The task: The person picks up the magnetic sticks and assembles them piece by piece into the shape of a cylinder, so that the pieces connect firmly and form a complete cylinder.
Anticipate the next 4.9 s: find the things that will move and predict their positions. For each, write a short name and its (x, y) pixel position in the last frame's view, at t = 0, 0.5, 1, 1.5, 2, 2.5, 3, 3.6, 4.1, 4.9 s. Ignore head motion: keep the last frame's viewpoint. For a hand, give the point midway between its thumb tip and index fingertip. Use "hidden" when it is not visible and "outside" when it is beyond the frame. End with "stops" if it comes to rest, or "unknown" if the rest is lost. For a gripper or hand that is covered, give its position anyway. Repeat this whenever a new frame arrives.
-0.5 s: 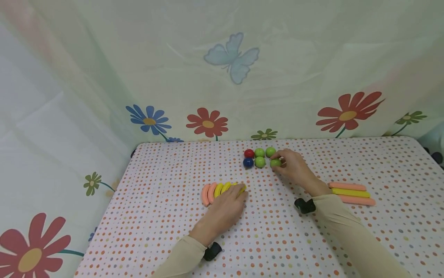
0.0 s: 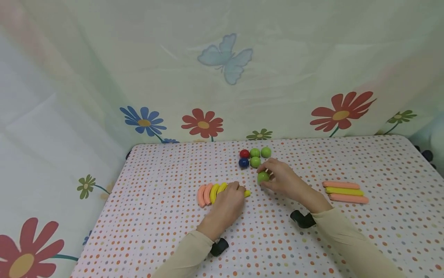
green magnetic ball: (263, 178) (261, 190) (262, 193) (269, 191) (284, 192) (285, 192) (284, 191) (280, 189) (278, 191) (289, 205)
curved yellow magnetic stick: (246, 193) (249, 193) (251, 194) (254, 194) (267, 193) (268, 191) (268, 188) (264, 185) (265, 185) (279, 187)
dark blue magnetic ball: (243, 163) (243, 163) (243, 163) (243, 163) (246, 163) (246, 177) (248, 192) (247, 189) (250, 188) (263, 185)
left hand: (252, 194) (256, 194) (258, 195) (261, 185) (255, 164) (257, 176) (259, 192) (260, 191) (262, 189) (247, 180)
right hand: (270, 179) (267, 192) (265, 195) (271, 194) (285, 194) (286, 194) (286, 192) (283, 190) (279, 188) (289, 190)

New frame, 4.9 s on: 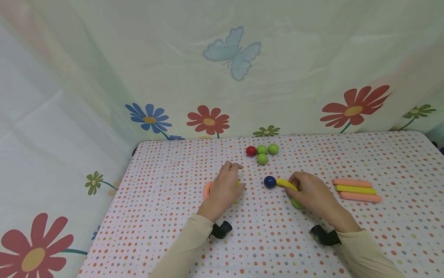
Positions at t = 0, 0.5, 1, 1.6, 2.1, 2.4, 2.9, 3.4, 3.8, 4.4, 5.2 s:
green magnetic ball: (297, 203) (306, 203) (303, 203) (291, 204) (290, 204) (291, 205) (305, 217) (306, 219) (306, 219) (294, 219) (285, 219)
curved yellow magnetic stick: (287, 185) (298, 184) (294, 185) (282, 185) (282, 185) (283, 185) (301, 195) (304, 197) (303, 196) (298, 207) (293, 209)
dark blue magnetic ball: (270, 182) (280, 180) (276, 181) (265, 182) (265, 182) (267, 182) (286, 185) stops
curved yellow magnetic stick: (238, 183) (240, 186) (247, 187) (256, 184) (256, 184) (256, 183) (269, 185) (272, 185) (272, 185) (271, 181) (270, 180)
green magnetic ball: hidden hidden hidden hidden hidden hidden hidden hidden (263, 159) (248, 188) (255, 182)
left hand: (254, 177) (251, 185) (257, 189) (267, 185) (267, 185) (268, 184) (275, 162) (274, 161) (273, 162) (261, 190) (267, 183)
right hand: (297, 188) (308, 188) (303, 188) (292, 188) (287, 187) (287, 186) (305, 193) (305, 191) (303, 189) (295, 188) (292, 189)

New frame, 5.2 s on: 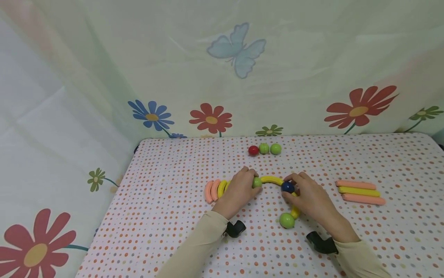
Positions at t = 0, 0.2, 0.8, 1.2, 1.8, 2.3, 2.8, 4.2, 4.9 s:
green magnetic ball: (287, 220) (287, 220) (286, 219) (284, 222) (284, 223) (283, 221) (270, 220) (247, 208) (245, 207)
curved yellow magnetic stick: (295, 210) (295, 210) (295, 210) (296, 213) (296, 214) (295, 216) (281, 222) (261, 218) (262, 218)
dark blue magnetic ball: (288, 187) (288, 187) (290, 187) (292, 191) (292, 191) (291, 194) (290, 197) hidden (279, 211)
curved yellow magnetic stick: (272, 180) (272, 180) (274, 180) (276, 183) (277, 182) (279, 188) stops
curved yellow magnetic stick: (227, 186) (227, 186) (231, 183) (240, 190) (250, 186) (248, 187) stops
left hand: (269, 184) (269, 183) (240, 184) (247, 192) (260, 187) stops
right hand: (294, 189) (295, 189) (296, 189) (297, 192) (296, 191) (287, 214) (274, 225) (260, 201) (269, 186)

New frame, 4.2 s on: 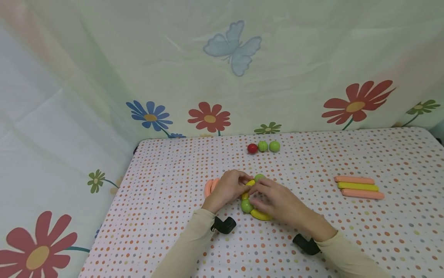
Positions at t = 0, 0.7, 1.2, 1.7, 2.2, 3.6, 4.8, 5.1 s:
straight pink magnetic stick: (354, 180) (354, 180) (354, 180) (354, 180) (354, 180) (327, 170) (258, 165) (258, 165)
right hand: (260, 198) (268, 184) (273, 193) (285, 214) (287, 204) (329, 170) (272, 157) (262, 182)

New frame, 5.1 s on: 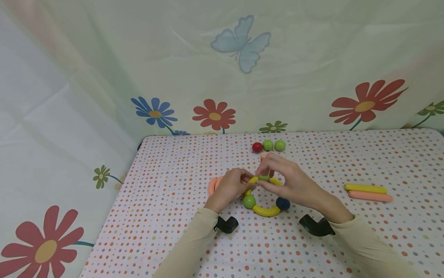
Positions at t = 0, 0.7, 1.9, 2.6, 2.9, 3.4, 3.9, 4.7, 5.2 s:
straight yellow magnetic stick: (366, 188) (366, 188) (366, 188) (366, 188) (366, 188) (361, 188) (363, 189) (296, 180) (288, 191)
right hand: (267, 181) (255, 204) (256, 205) (313, 186) (362, 185) (368, 182) (369, 189) (306, 184) (298, 191)

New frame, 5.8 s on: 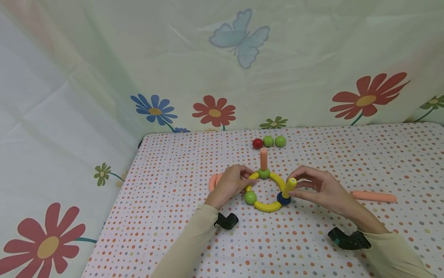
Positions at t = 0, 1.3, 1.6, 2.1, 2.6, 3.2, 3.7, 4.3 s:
straight pink magnetic stick: (374, 197) (374, 197) (374, 197) (374, 197) (369, 196) (346, 188) (269, 148) (241, 183)
right hand: (299, 188) (270, 160) (272, 163) (292, 156) (365, 196) (349, 186) (289, 159) (255, 188)

